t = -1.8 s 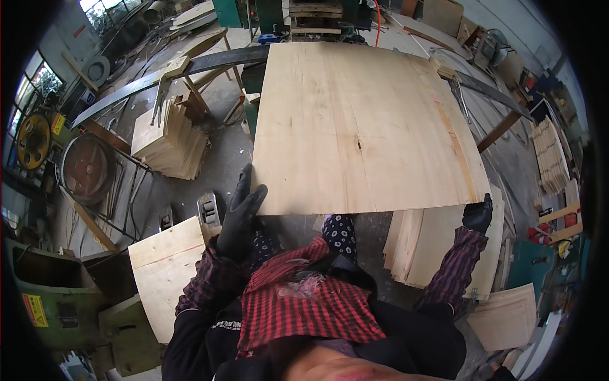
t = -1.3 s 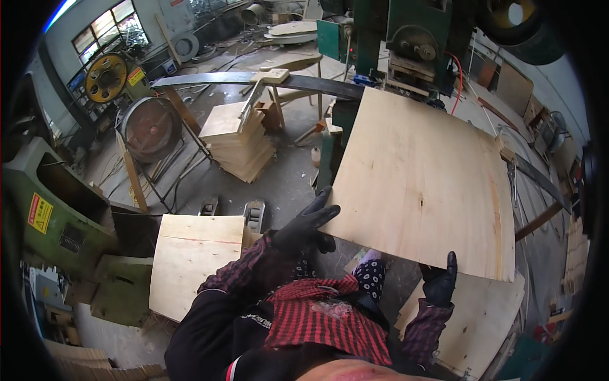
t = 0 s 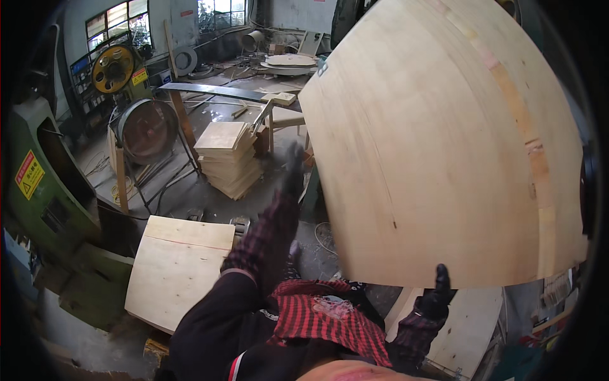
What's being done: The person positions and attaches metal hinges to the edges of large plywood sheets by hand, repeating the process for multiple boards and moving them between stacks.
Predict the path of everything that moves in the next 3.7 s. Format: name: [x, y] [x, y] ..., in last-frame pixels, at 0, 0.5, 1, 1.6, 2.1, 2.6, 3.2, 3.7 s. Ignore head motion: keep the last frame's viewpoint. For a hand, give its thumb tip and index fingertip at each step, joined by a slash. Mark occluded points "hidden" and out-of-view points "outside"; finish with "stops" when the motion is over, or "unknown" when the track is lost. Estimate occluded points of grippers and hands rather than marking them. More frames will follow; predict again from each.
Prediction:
plywood sheet with an orange strip: [442, 152] [410, 150] [343, 178] [337, 184] [339, 174] [342, 172] [366, 188] [407, 200]
left hand: [303, 155]/[309, 152] [308, 172]/[325, 172] [290, 238]/[307, 241] [307, 240]/[303, 210] [288, 218]/[294, 197] [223, 187]/[228, 182] [255, 189]/[258, 177] [333, 206]/[329, 198]
right hand: [439, 274]/[454, 258] [476, 234]/[487, 224] [369, 117]/[377, 101] [431, 256]/[422, 254] [430, 236]/[423, 233] [430, 236]/[423, 232] [463, 259]/[457, 251] [490, 271]/[485, 264]

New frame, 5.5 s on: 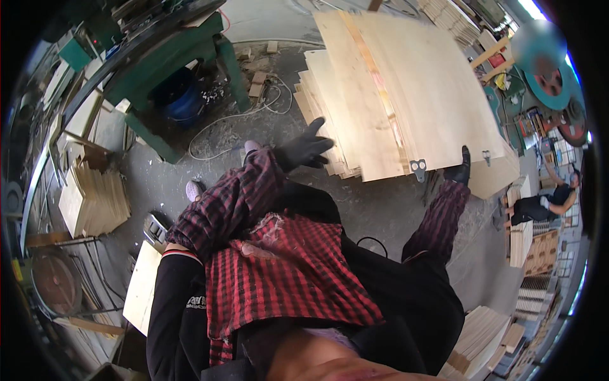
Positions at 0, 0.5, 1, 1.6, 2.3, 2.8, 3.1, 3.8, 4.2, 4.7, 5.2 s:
plywood sheet with an orange strip: [409, 95] [356, 91] stops
plywood sheet with a thin red line: [143, 286] [143, 286] [143, 286] [155, 320] [154, 324] [122, 323] [115, 318] [153, 175] [131, 140] [122, 130] [117, 123]
left hand: [325, 150]/[332, 130] [171, 277]/[175, 279] [215, 297]/[220, 297] [231, 305]/[237, 311] [236, 297]/[240, 288] [198, 311]/[202, 308] [207, 332]/[202, 330] [138, 316]/[138, 289] [136, 256]/[111, 249] [93, 247]/[91, 238] [93, 244]/[88, 238]
right hand: [463, 150]/[457, 143] [366, 161]/[364, 163] [229, 180]/[231, 180] [269, 133]/[273, 134] [247, 104]/[250, 104] [145, 238]/[151, 253] [163, 238]/[167, 246] [266, 146]/[259, 136] [206, 155]/[199, 153] [250, 91]/[239, 93] [233, 99]/[224, 97]

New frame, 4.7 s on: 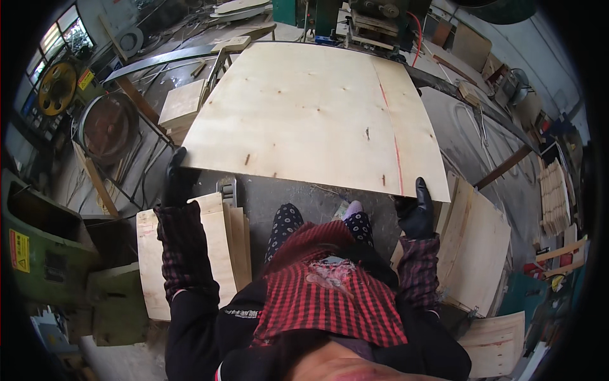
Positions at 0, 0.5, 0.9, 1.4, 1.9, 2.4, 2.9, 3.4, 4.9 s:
plywood sheet with a thin red line: [319, 114] [316, 108] [324, 108] [348, 122] [401, 128] [404, 129] [403, 127] [454, 105] [318, 116]
left hand: [187, 158]/[191, 151] [183, 154]/[182, 146] [189, 150]/[187, 140] [208, 165]/[209, 154] [314, 176]/[317, 153] [322, 177]/[319, 154] [318, 100]/[324, 104] [275, 121]/[287, 114] [301, 176]/[308, 167]
right hand: [422, 182]/[412, 175] [409, 177]/[401, 168] [409, 177]/[401, 168] [441, 194]/[433, 183] [484, 205]/[479, 195] [448, 191]/[438, 182] [438, 183]/[433, 176] [463, 217]/[478, 202] [441, 191]/[430, 187]

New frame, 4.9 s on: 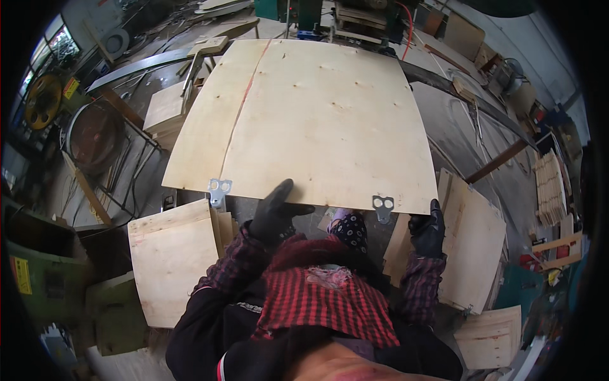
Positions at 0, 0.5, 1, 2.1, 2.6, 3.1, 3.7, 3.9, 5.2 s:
plywood sheet with a thin red line: [304, 122] [302, 117] [309, 118] [403, 139] [405, 136] [408, 169] [501, 288] [428, 200] [428, 200]
left hand: [287, 194]/[295, 182] [266, 191]/[280, 187] [165, 179]/[160, 165] [314, 192]/[301, 162] [304, 179]/[294, 150] [281, 196]/[285, 178] [420, 285]/[419, 278] [369, 241]/[372, 223] [231, 239]/[233, 240]
right hand: [436, 203]/[425, 198] [425, 197]/[413, 190] [426, 197]/[414, 190] [489, 216]/[485, 207] [454, 212]/[437, 199] [430, 235]/[435, 223] [494, 331]/[495, 321] [466, 308]/[463, 306] [424, 291]/[418, 292]

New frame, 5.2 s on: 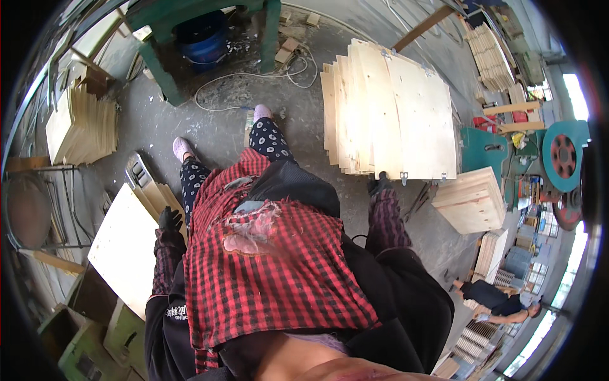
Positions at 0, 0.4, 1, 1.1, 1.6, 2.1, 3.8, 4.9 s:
plywood sheet with brown grain and knots: [124, 248] [124, 248] [121, 281] [126, 281] [121, 292] [83, 321] [101, 248] [76, 257]
left hand: [166, 210]/[169, 210] [180, 238]/[168, 247] [208, 243]/[191, 250] [220, 248]/[203, 254] [206, 272]/[210, 259] [156, 338]/[156, 324] [131, 298]/[129, 291] [173, 242]/[183, 229]
right hand: [380, 170]/[375, 172] [361, 148]/[358, 152] [318, 102]/[321, 105] [310, 100]/[312, 104] [285, 92]/[284, 95] [109, 202]/[84, 194] [167, 91]/[160, 106] unknown

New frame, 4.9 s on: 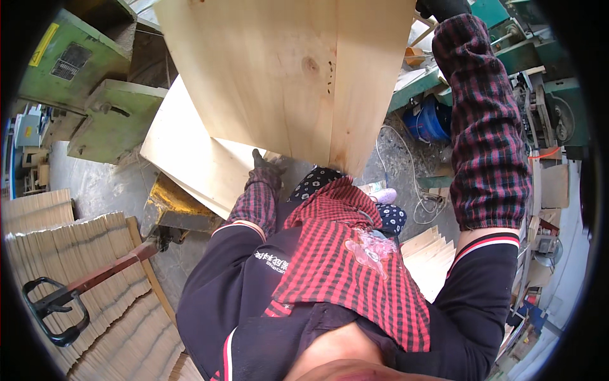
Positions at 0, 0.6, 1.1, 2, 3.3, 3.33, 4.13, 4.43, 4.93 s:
plywood sheet with brown grain and knots: [290, 71] [343, 86] [447, 140] [486, 157] [496, 171] [497, 182] [499, 215] [499, 212] [479, 206]
left hand: [255, 151]/[268, 156] [277, 156]/[300, 151] [365, 174]/[368, 169] [438, 184]/[436, 179] [364, 57]/[374, 40] [374, 66]/[384, 49] [466, 197]/[475, 169] [468, 203]/[486, 179] [424, 177]/[424, 168]
right hand: outside [432, 121]/[432, 122] [492, 228]/[488, 222] [472, 287]/[474, 275] [477, 287]/[477, 276] [476, 293]/[477, 283] [475, 318]/[476, 311] [492, 300]/[488, 297] [486, 287]/[483, 292]

